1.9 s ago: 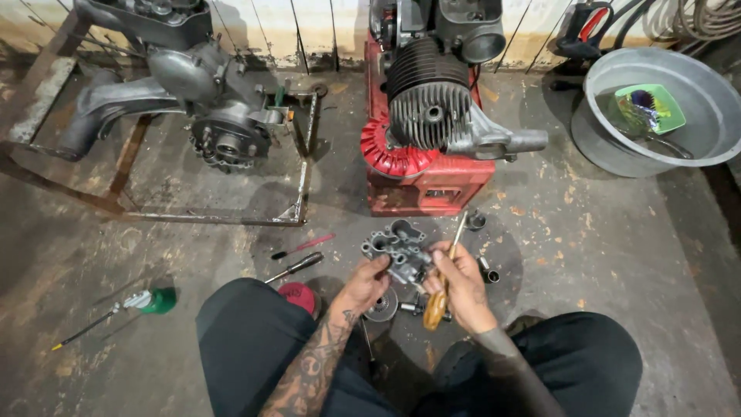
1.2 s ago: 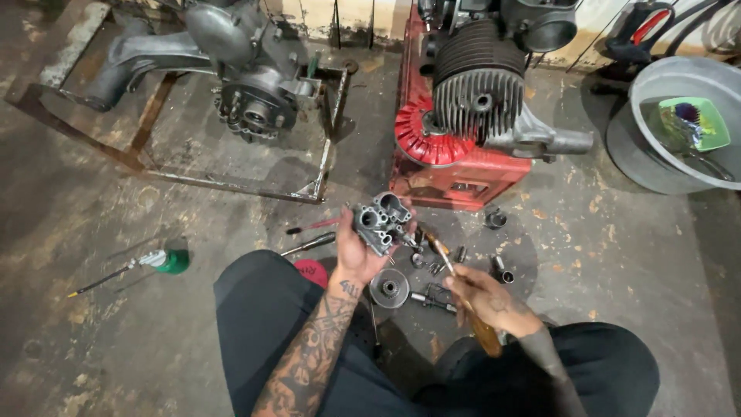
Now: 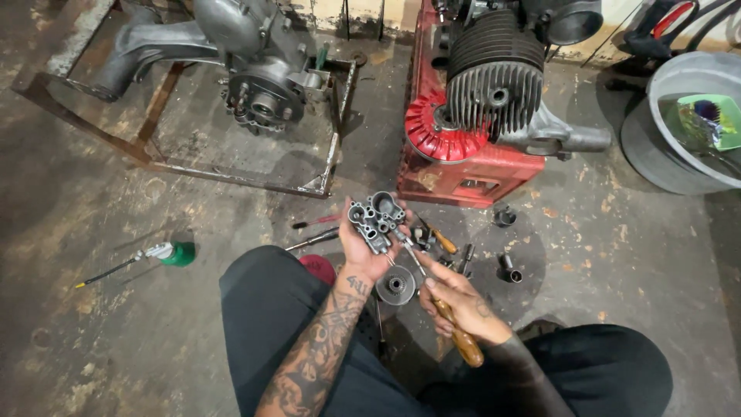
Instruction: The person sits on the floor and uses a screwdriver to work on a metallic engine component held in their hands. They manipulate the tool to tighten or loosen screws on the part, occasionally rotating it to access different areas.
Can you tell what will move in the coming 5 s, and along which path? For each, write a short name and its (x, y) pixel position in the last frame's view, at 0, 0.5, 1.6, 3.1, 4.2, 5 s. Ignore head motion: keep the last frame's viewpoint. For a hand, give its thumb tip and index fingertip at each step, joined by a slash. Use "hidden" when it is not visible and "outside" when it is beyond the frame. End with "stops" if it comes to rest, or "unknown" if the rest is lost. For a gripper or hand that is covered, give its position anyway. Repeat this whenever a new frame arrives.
large wooden-handled screwdriver: (443, 307) (446, 308) (449, 307) (446, 287) (453, 303) (447, 306)
left hand: (344, 197)/(391, 191) (351, 199)/(395, 195) (353, 200)/(398, 198) (360, 199)/(396, 194) (350, 202)/(392, 196) (357, 201)/(400, 196)
right hand: (429, 282)/(414, 252) (431, 282)/(410, 266) (433, 286)/(413, 268) (429, 279)/(428, 291) (442, 277)/(433, 280) (431, 279)/(427, 284)

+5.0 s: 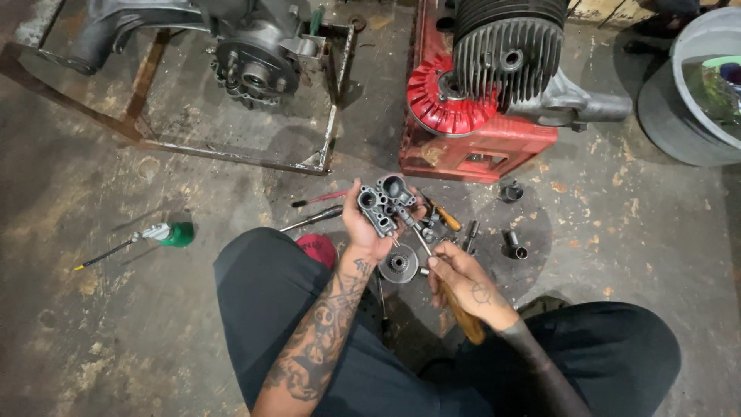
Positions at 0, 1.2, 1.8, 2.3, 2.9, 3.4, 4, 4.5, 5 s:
gray metal carburetor body: (386, 204) (390, 206) (376, 201) (381, 199) (384, 201) (393, 204) (400, 208) (381, 201) (383, 202)
large wooden-handled screwdriver: (448, 287) (447, 263) (461, 264) (451, 286) (450, 283) (454, 283) (456, 260) (453, 290) (450, 290)
left hand: (352, 179)/(398, 173) (357, 184)/(394, 175) (341, 183)/(385, 175) (348, 184)/(393, 180) (352, 179)/(395, 180) (363, 177)/(401, 182) (375, 183)/(404, 185) (353, 183)/(395, 181) (355, 184)/(398, 183)
right hand: (431, 261)/(427, 265) (434, 257)/(443, 263) (461, 246)/(440, 236) (442, 259)/(423, 254) (435, 265)/(421, 251) (440, 260)/(426, 261) (456, 254)/(436, 264) (441, 257)/(432, 271) (438, 257)/(428, 278)

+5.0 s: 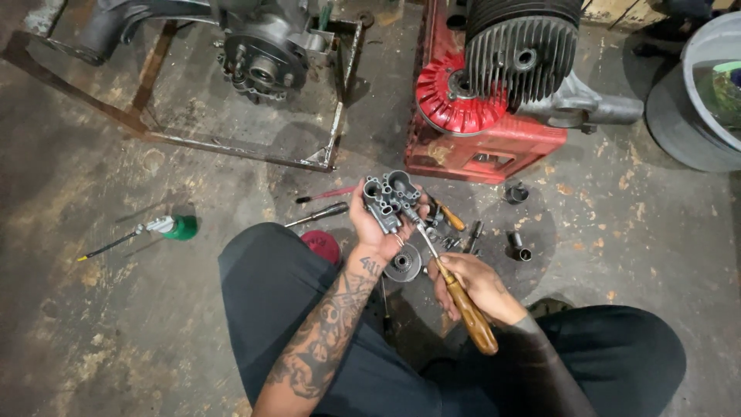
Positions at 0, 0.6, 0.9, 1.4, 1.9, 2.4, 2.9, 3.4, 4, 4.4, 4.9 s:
large wooden-handled screwdriver: (456, 290) (451, 282) (454, 280) (454, 269) (455, 261) (455, 261) (457, 257) (458, 255) (459, 257) (459, 258) (467, 248)
right hand: (445, 257)/(434, 277) (433, 261)/(430, 267) (440, 254)/(431, 264) (445, 251)/(434, 272) (448, 252)/(437, 266) (448, 254)/(445, 252) (447, 251)/(447, 256) (448, 252)/(447, 260) (445, 252)/(443, 253) (445, 250)/(447, 254) (453, 245)/(454, 249)

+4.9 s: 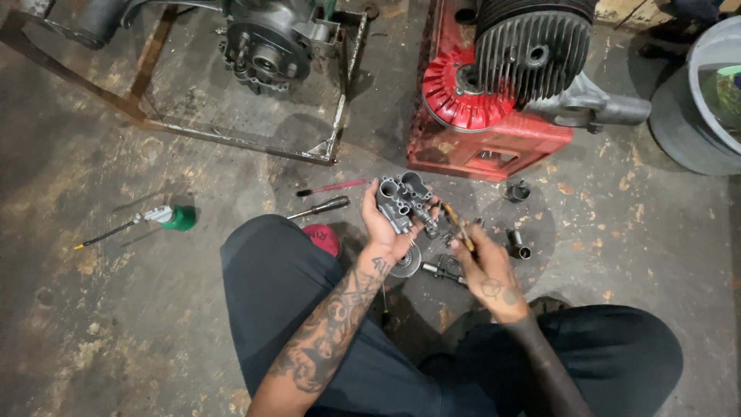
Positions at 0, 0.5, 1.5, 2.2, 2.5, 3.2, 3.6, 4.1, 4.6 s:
gray metal carburetor body: (403, 200) (415, 213) (416, 215) (408, 213) (408, 211) (409, 209) (385, 197) (377, 197) (375, 198)
large wooden-handled screwdriver: (470, 247) (467, 251) (460, 243) (458, 248) (466, 246) (456, 255) (478, 254) (478, 244) (455, 240)
left hand: (372, 178)/(413, 180) (389, 188)/(416, 197) (389, 196)/(411, 201) (381, 194)/(408, 194) (378, 190)/(412, 191) (383, 189)/(412, 189) (352, 180)/(386, 174) (346, 181)/(378, 176) (347, 179)/(379, 180)
right hand: (456, 244)/(456, 247) (444, 240)/(450, 244) (443, 248)/(446, 242) (436, 241)/(439, 233) (434, 240)/(438, 229) (440, 237)/(448, 231) (460, 239)/(470, 229) (462, 243)/(471, 236) (448, 240)/(452, 237)

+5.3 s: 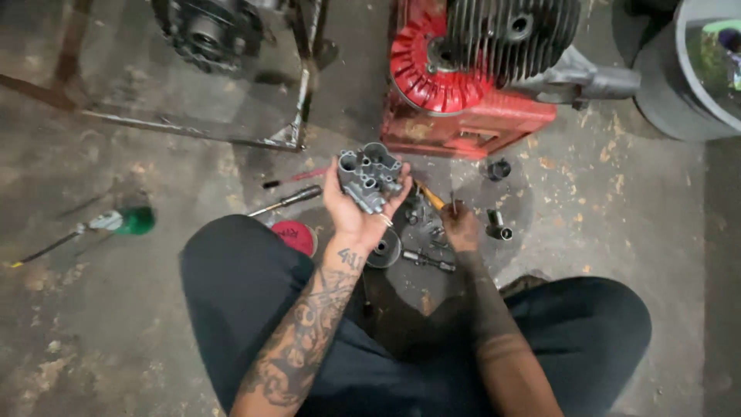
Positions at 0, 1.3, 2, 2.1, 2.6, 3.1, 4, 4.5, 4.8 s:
gray metal carburetor body: (369, 176) (446, 198) (438, 212) (433, 209) (414, 200) (419, 209) (422, 213) stops
large wooden-handled screwdriver: (455, 213) (481, 244) (491, 258) (492, 261) (570, 294) (503, 306) (507, 309) stops
left hand: (330, 154)/(375, 149) (437, 213)/(433, 172) (454, 257)/(439, 190) (444, 243)/(425, 183) (424, 227)/(407, 180) (429, 240)/(410, 188) (431, 246)/(416, 190) stops
right hand: (444, 211)/(446, 210) (468, 215)/(473, 206) (460, 232)/(469, 219) (460, 231)/(466, 216) (555, 300)/(548, 299) (511, 334)/(499, 335) (529, 349)/(502, 298) (524, 351)/(498, 299) (520, 353)/(501, 302)

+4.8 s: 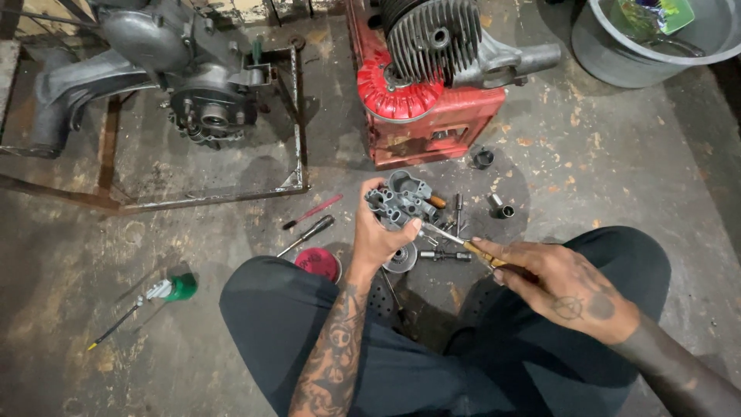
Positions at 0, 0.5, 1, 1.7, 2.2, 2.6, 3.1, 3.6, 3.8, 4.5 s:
gray metal carburetor body: (399, 200) (397, 200) (400, 201) (399, 200) (375, 197) (378, 199) (394, 203) (398, 207) stops
large wooden-handled screwdriver: (482, 254) (477, 255) (477, 255) (469, 249) (493, 256) (476, 270) (470, 264) (477, 264) stops
left hand: (415, 225)/(390, 184) (413, 224)/(388, 184) (413, 226)/(390, 184) (420, 225)/(389, 186) (371, 216)/(365, 178) (373, 220)/(377, 181) (404, 229)/(382, 183) (411, 234)/(387, 186) stops
right hand: (504, 284)/(475, 245) (500, 284)/(468, 246) (497, 274)/(465, 248) (482, 266)/(463, 236) (507, 282)/(481, 244) (494, 294)/(464, 255) (494, 289)/(460, 251) (503, 286)/(464, 249) (502, 283)/(469, 252) (501, 279)/(468, 252)

